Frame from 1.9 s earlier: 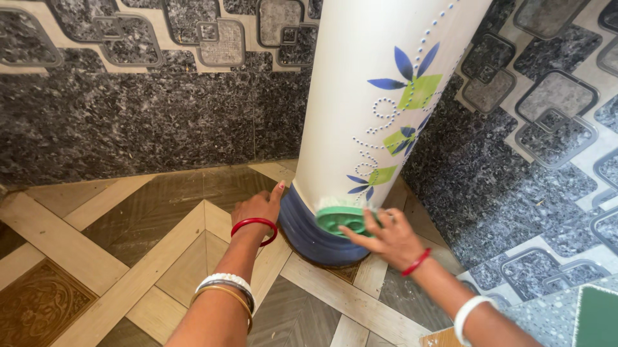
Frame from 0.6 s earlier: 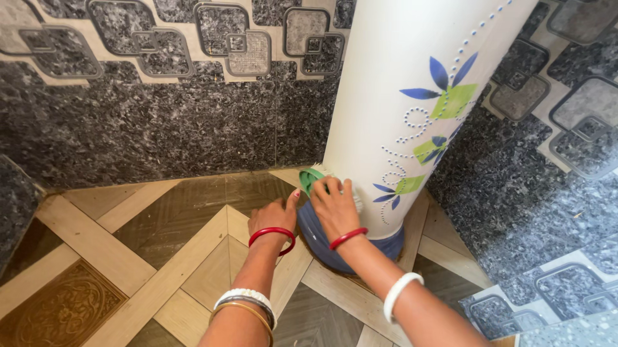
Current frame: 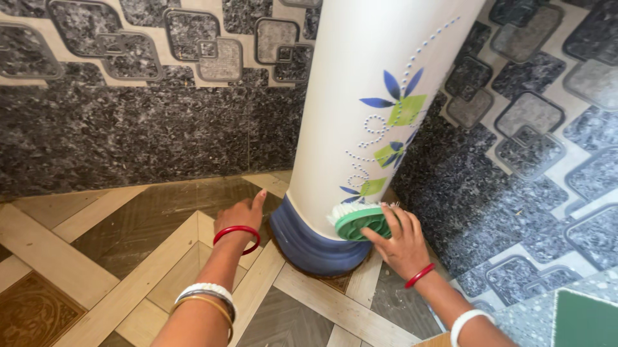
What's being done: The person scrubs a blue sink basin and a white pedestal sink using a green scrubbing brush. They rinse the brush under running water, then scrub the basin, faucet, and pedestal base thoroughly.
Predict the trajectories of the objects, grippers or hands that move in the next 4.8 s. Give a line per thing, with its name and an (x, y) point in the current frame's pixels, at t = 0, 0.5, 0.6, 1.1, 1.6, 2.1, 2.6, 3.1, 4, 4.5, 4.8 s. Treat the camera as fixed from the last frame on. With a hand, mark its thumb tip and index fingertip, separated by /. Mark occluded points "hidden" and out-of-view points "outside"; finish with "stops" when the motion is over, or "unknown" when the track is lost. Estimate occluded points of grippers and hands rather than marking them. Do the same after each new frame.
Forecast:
green scrubbing brush: (363, 221) (376, 227) (382, 218) (496, 24) (433, 124) (447, 26) (479, 23) (458, 25) outside outside outside
left hand: (263, 192)/(252, 205) (267, 190)/(255, 203) (267, 190)/(255, 202) (260, 195)/(246, 207) (297, 165)/(286, 173) (373, 100)/(341, 66) (372, 118)/(344, 74) (366, 125)/(343, 77) (372, 133)/(344, 81) (374, 139)/(340, 84) (375, 140)/(340, 83)
right hand: (378, 238)/(365, 226) (377, 225)/(390, 223) (389, 211)/(389, 211) (479, 49)/(516, 21) (402, 142)/(449, 118) (397, 69)/(456, 13) (431, 63)/(490, 14) (412, 74)/(468, 7) (403, 32)/outside outside outside

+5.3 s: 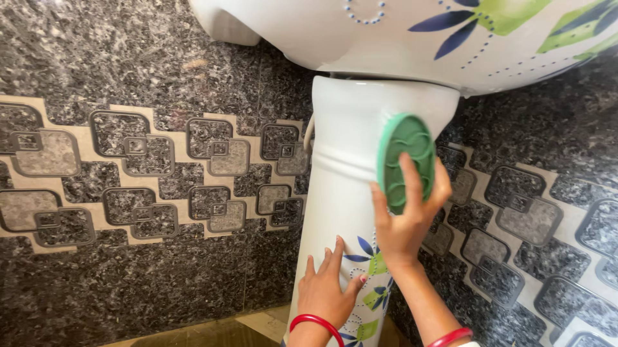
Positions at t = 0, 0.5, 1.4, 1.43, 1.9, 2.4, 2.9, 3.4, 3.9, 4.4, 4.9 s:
green scrubbing brush: (407, 162) (453, 147) (447, 154) (450, 152) (457, 136) (463, 124) (443, 177) (411, 260) (425, 219) (407, 266) (426, 217)
left hand: (365, 277)/(337, 238) (371, 279)/(335, 237) (373, 287)/(334, 241) (373, 288)/(334, 241) (362, 294)/(333, 240) (348, 296)/(334, 240) (347, 297)/(337, 239) (347, 297)/(340, 232) (345, 294)/(341, 231) (344, 297)/(340, 231) (341, 299)/(340, 232)
right hand: (375, 184)/(407, 157) (479, 136)/(468, 136) (468, 140)/(454, 142) (473, 136)/(454, 141) (484, 117)/(469, 127) (491, 97)/(472, 115) (457, 165)/(437, 174) (425, 248)/(414, 252) (429, 225)/(428, 217) (419, 260)/(410, 260) (418, 224)/(430, 214)

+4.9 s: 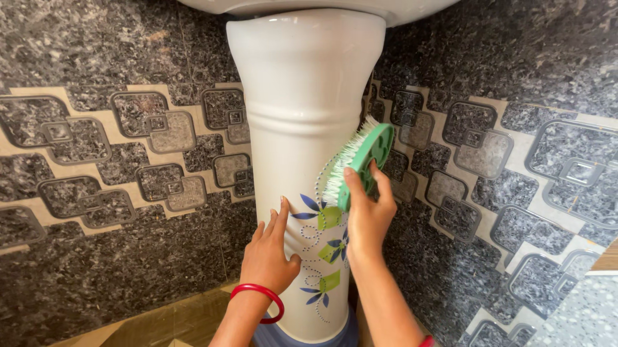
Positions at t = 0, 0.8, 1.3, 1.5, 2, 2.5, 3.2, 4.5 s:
green scrubbing brush: (359, 164) (370, 187) (368, 212) (370, 243) (383, 136) (367, 179) (267, 152) (355, 66)
left hand: (294, 259)/(284, 195) (297, 256)/(286, 198) (299, 258)/(287, 197) (301, 261)/(288, 198) (301, 260)/(286, 197) (299, 259)/(283, 198) (295, 262)/(283, 203) (290, 256)/(280, 210)
right hand: (348, 172)/(366, 161) (377, 187)/(374, 188) (379, 204)/(371, 211) (377, 225)/(371, 232) (396, 144)/(388, 136) (367, 171)/(376, 169) (290, 179)/(267, 155) (379, 107)/(341, 82)

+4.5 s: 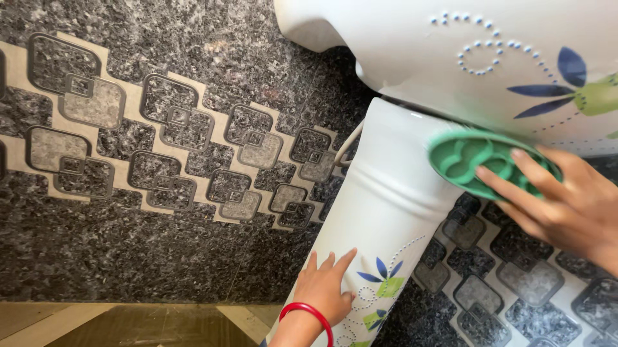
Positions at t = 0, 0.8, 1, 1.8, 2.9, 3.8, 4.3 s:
green scrubbing brush: (492, 166) (366, 123) (351, 164) (363, 156) (346, 187) (355, 276) (438, 209)
left hand: (352, 296)/(353, 249) (368, 299)/(364, 261) (368, 301)/(363, 267) (358, 345)/(328, 333) (339, 326)/(314, 311) (342, 304)/(324, 282) (348, 293)/(329, 252)
right hand: (495, 204)/(478, 173) (372, 157)/(366, 127) (367, 185)/(359, 162) (373, 185)/(363, 162) (354, 218)/(347, 191) (364, 303)/(357, 278) (411, 241)/(435, 219)

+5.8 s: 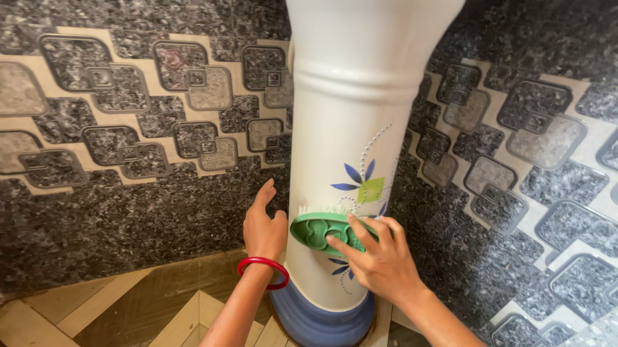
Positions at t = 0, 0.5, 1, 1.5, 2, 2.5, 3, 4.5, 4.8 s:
green scrubbing brush: (333, 232) (328, 41) (290, 168) (284, 209) (284, 93) (290, 267) (281, 118) (314, 214) (343, 162)
left hand: (279, 211)/(269, 177) (269, 208)/(258, 184) (262, 207)/(252, 188) (258, 205)/(252, 187) (260, 207)/(254, 190) (255, 207)/(249, 191) (254, 206)/(248, 189) (292, 203)/(284, 197) (306, 174)/(298, 157)
right hand: (349, 252)/(331, 234) (342, 86)/(319, 51) (313, 194)/(293, 168) (299, 228)/(291, 212) (305, 128)/(286, 97) (302, 284)/(298, 263) (299, 146)/(286, 123) (329, 243)/(314, 216) (363, 191)/(348, 163)

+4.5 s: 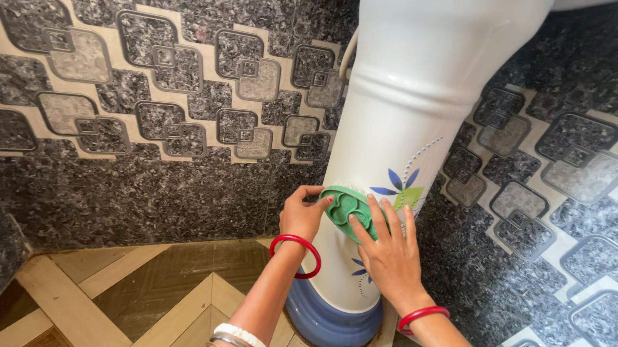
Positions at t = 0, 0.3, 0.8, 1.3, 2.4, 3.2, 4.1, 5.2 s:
green scrubbing brush: (351, 213) (392, 167) (423, 164) (403, 164) (449, 59) (443, 126) (556, 30) (547, 53)
left hand: (330, 198)/(321, 192) (354, 173)/(347, 156) (353, 164)/(339, 143) (344, 168)/(326, 140) (342, 172)/(336, 152) (344, 172)/(343, 151) (334, 187)/(334, 170) (328, 180)/(333, 169)
right hand: (363, 243)/(353, 215) (407, 198)/(399, 168) (396, 191)/(425, 150) (387, 188)/(407, 152) (452, 98)/(429, 69) (442, 161)/(430, 130) (520, 73)/(546, 25) (497, 86)/(552, 41)

